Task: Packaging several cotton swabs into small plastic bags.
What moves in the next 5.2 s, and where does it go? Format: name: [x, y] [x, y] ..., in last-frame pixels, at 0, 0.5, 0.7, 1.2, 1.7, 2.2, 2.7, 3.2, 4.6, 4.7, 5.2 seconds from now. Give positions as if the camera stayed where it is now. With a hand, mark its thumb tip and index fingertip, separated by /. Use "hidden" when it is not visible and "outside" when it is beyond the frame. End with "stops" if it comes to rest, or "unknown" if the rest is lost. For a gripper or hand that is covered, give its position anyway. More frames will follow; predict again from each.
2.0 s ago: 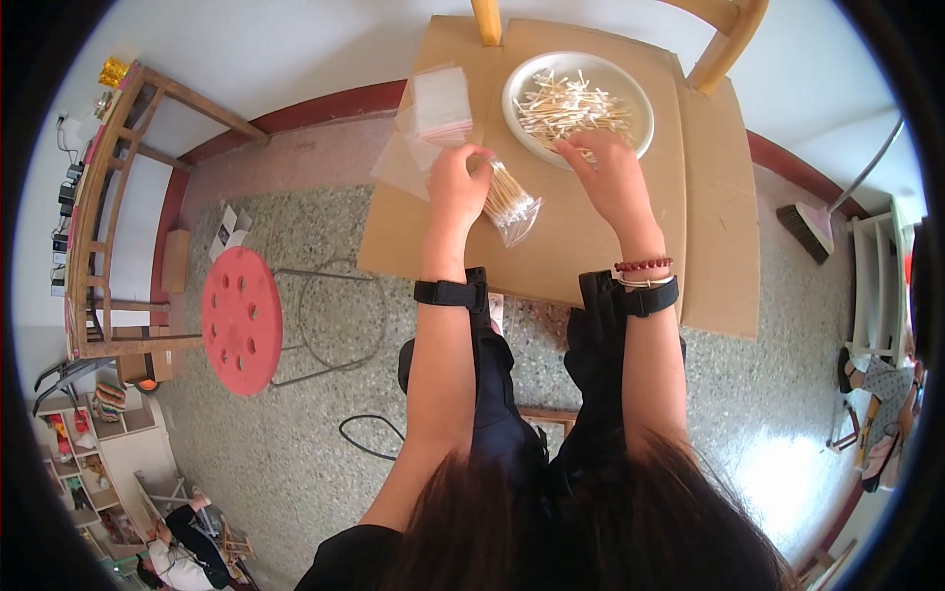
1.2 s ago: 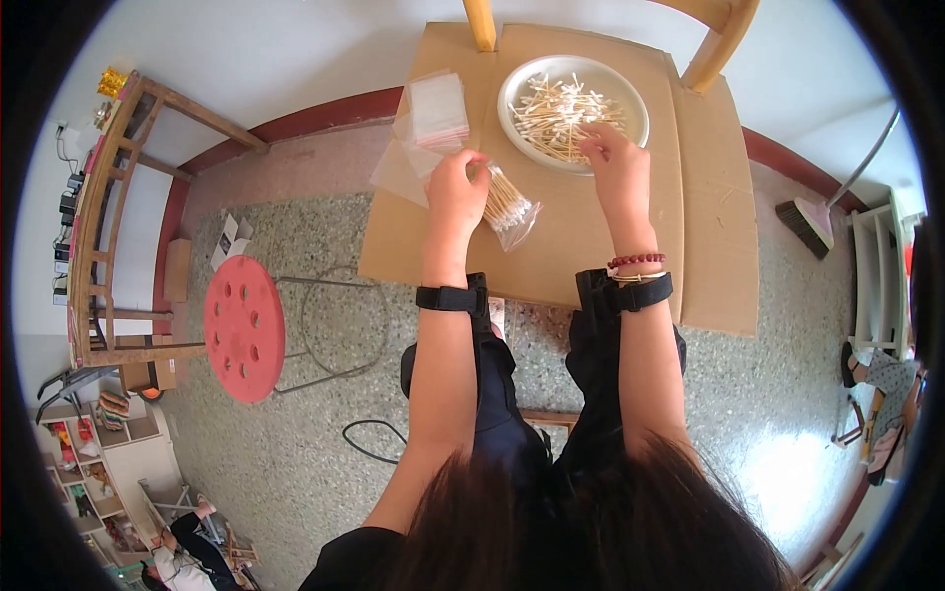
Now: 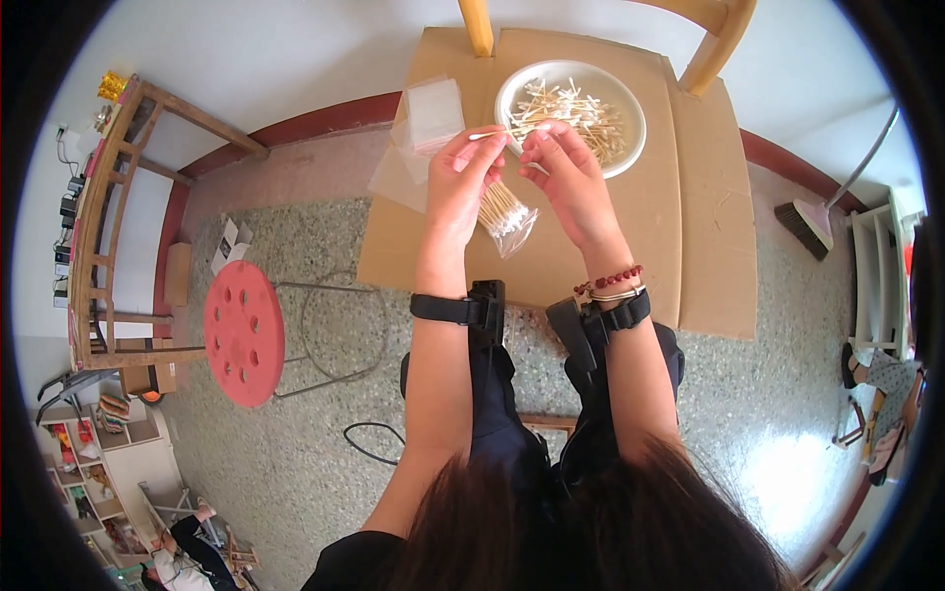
wooden cotton swab: [509, 131] [516, 132] [517, 132] [519, 138] [519, 138] [503, 141] [543, 245] [533, 223] hidden hidden hidden
left hand: [500, 141]/[503, 131] [492, 139]/[494, 130] [496, 136]/[490, 121] [510, 148]/[507, 137] [503, 148]/[503, 134] [487, 139]/[488, 130] [487, 176]/[478, 156] [487, 189]/[481, 174] [492, 195]/[486, 181] [492, 196]/[486, 182] [490, 193]/[480, 187]
right hand: [540, 138]/[531, 131] [536, 141]/[527, 135] [537, 140]/[529, 134] [514, 148]/[529, 136] [537, 138]/[533, 132] [525, 152]/[524, 150] [568, 242]/[576, 243] [548, 227]/[555, 236] [533, 218]/[534, 225] [533, 218]/[533, 225] [530, 214]/[529, 216]

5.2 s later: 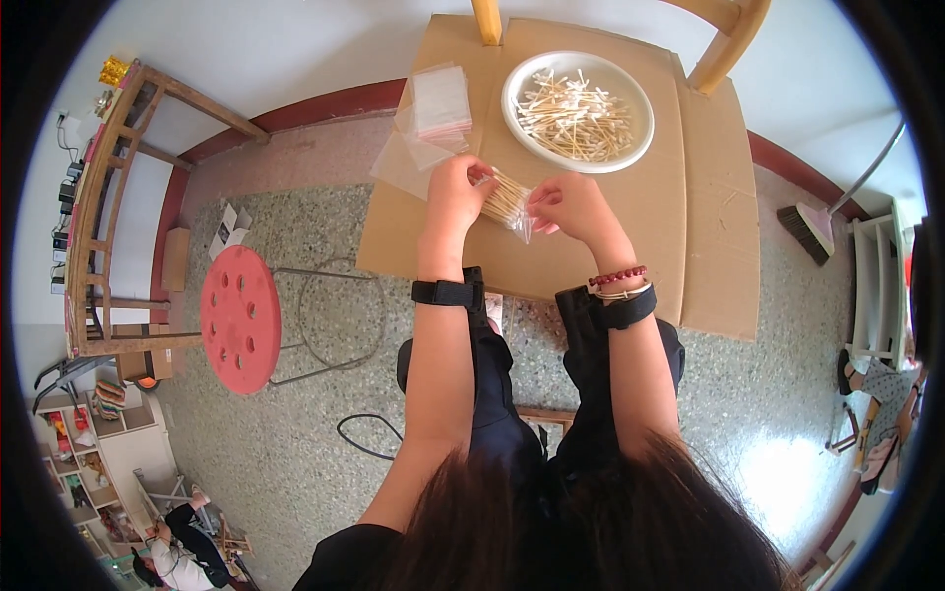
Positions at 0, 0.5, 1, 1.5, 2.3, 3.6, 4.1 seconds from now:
left hand: [495, 182]/[486, 176] [491, 173]/[481, 171] [486, 173]/[475, 172] [495, 172]/[477, 164] [481, 160]/[470, 155] [515, 131]/[518, 126] [519, 145]/[517, 139]
right hand: [536, 205]/[534, 207] [535, 200]/[537, 198] [531, 192]/[530, 194] [554, 146]/[556, 149] [579, 140]/[583, 149] [547, 134]/[532, 128] [523, 142]/[533, 135]

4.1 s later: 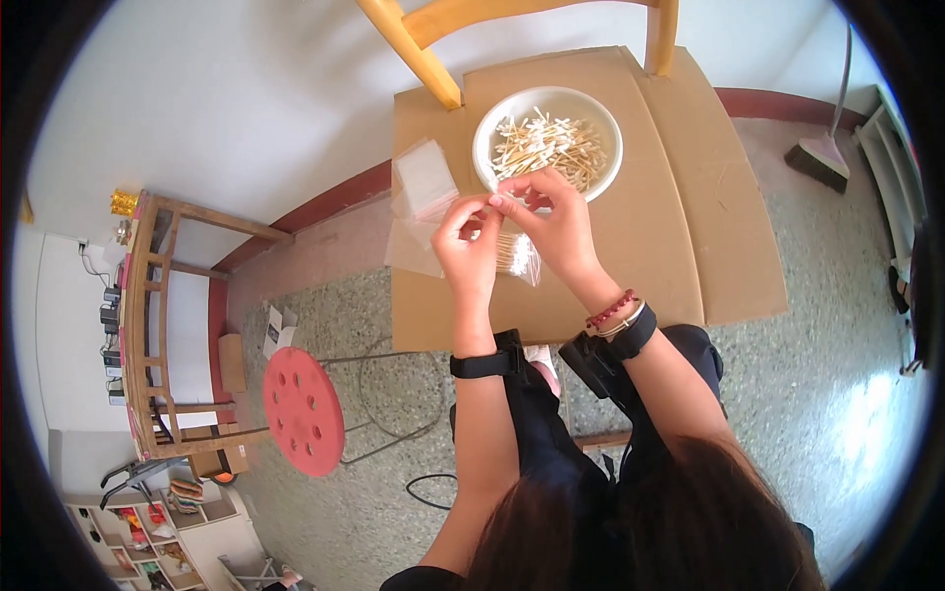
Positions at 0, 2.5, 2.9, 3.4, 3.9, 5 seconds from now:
clear zip bag of cotton swabs: [515, 256] [506, 253] [507, 257] [503, 255] [499, 251] [500, 242]
wooden cotton swab: [508, 198] [532, 248] hidden hidden hidden hidden
left hand: [499, 205]/[496, 200] [488, 242]/[481, 230] [492, 242]/[483, 233] [494, 248]/[481, 233] [492, 243]/[475, 227] [472, 202]/[478, 197]
right hand: [499, 203]/[507, 192] [544, 257]/[545, 253] [544, 256]/[543, 245] [536, 246]/[526, 235] [524, 238]/[518, 226] [512, 200]/[501, 194]

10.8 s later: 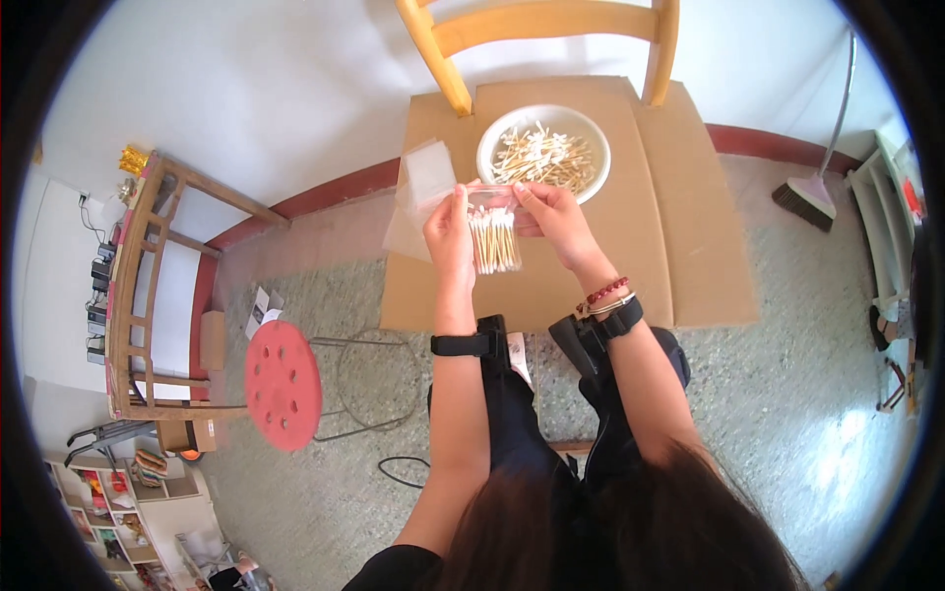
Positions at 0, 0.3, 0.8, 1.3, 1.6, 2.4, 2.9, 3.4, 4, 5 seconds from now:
clear zip bag of cotton swabs: [493, 232] [542, 214] [577, 263] [605, 263] [670, 199] [657, 213] stops
empty clear zip bag: [409, 233] [409, 233] [409, 233] [409, 233] [409, 233] [432, 232] [561, 326] [561, 320] [551, 316] [592, 311]
left hand: [457, 189]/[474, 184] [536, 232]/[525, 212] [556, 251]/[554, 236] [563, 243]/[560, 229] [500, 248]/[492, 243] [448, 241]/[446, 240] [537, 299]/[558, 291] [528, 300]/[534, 288] [543, 307]/[539, 300] [585, 316]/[580, 311]
right hand: [520, 187]/[504, 194] [589, 187]/[568, 188] [598, 252]/[585, 247] [625, 257]/[618, 256] [677, 202]/[672, 201] [644, 237]/[658, 205] [584, 302]/[589, 255] [580, 311]/[582, 273] [561, 309]/[575, 301] [593, 302]/[591, 298]

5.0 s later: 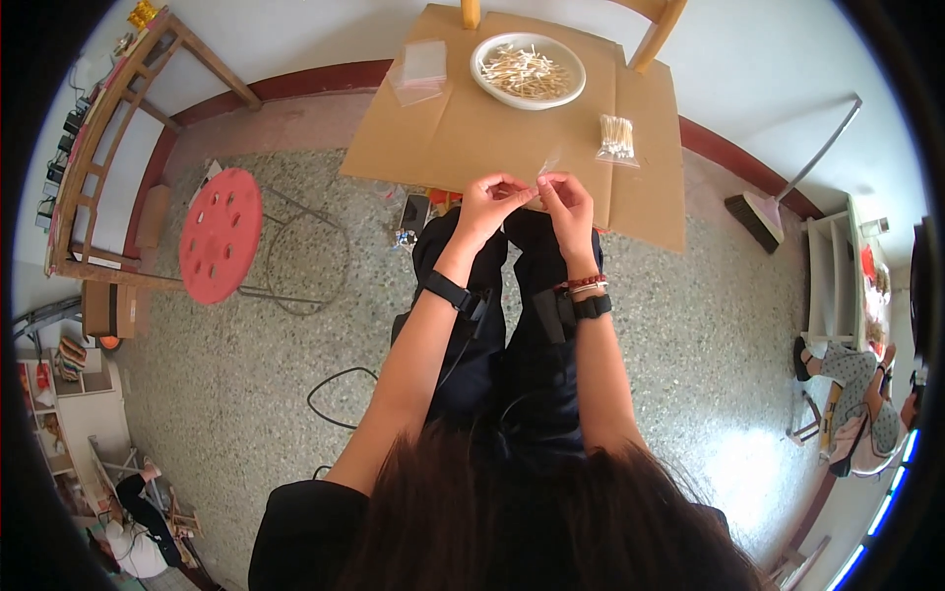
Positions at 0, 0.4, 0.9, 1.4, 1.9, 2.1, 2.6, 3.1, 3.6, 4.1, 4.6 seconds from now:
empty clear zip bag: [542, 176] [530, 185] [518, 183] [532, 191] [542, 182] [534, 179] [519, 177] [450, 129] stops
left hand: [532, 192]/[528, 189] [525, 181]/[521, 182] [523, 178]/[514, 177] [487, 152]/[484, 148] [511, 178]/[522, 184] [499, 171]/[511, 174] [477, 156]/[486, 157] [447, 107]/[436, 95] [494, 36]/[489, 30] [562, 18]/[561, 16] [471, 52]/[472, 49]
right hand: [542, 180]/[541, 179] [532, 185]/[532, 187] [527, 196]/[534, 198] [546, 189]/[533, 187] [572, 184]/[559, 191] [562, 189]/[558, 195] [539, 191]/[534, 176] [558, 121]/[554, 111] [561, 52]/[562, 43] [548, 77]/[548, 70] [551, 68]/[556, 62]

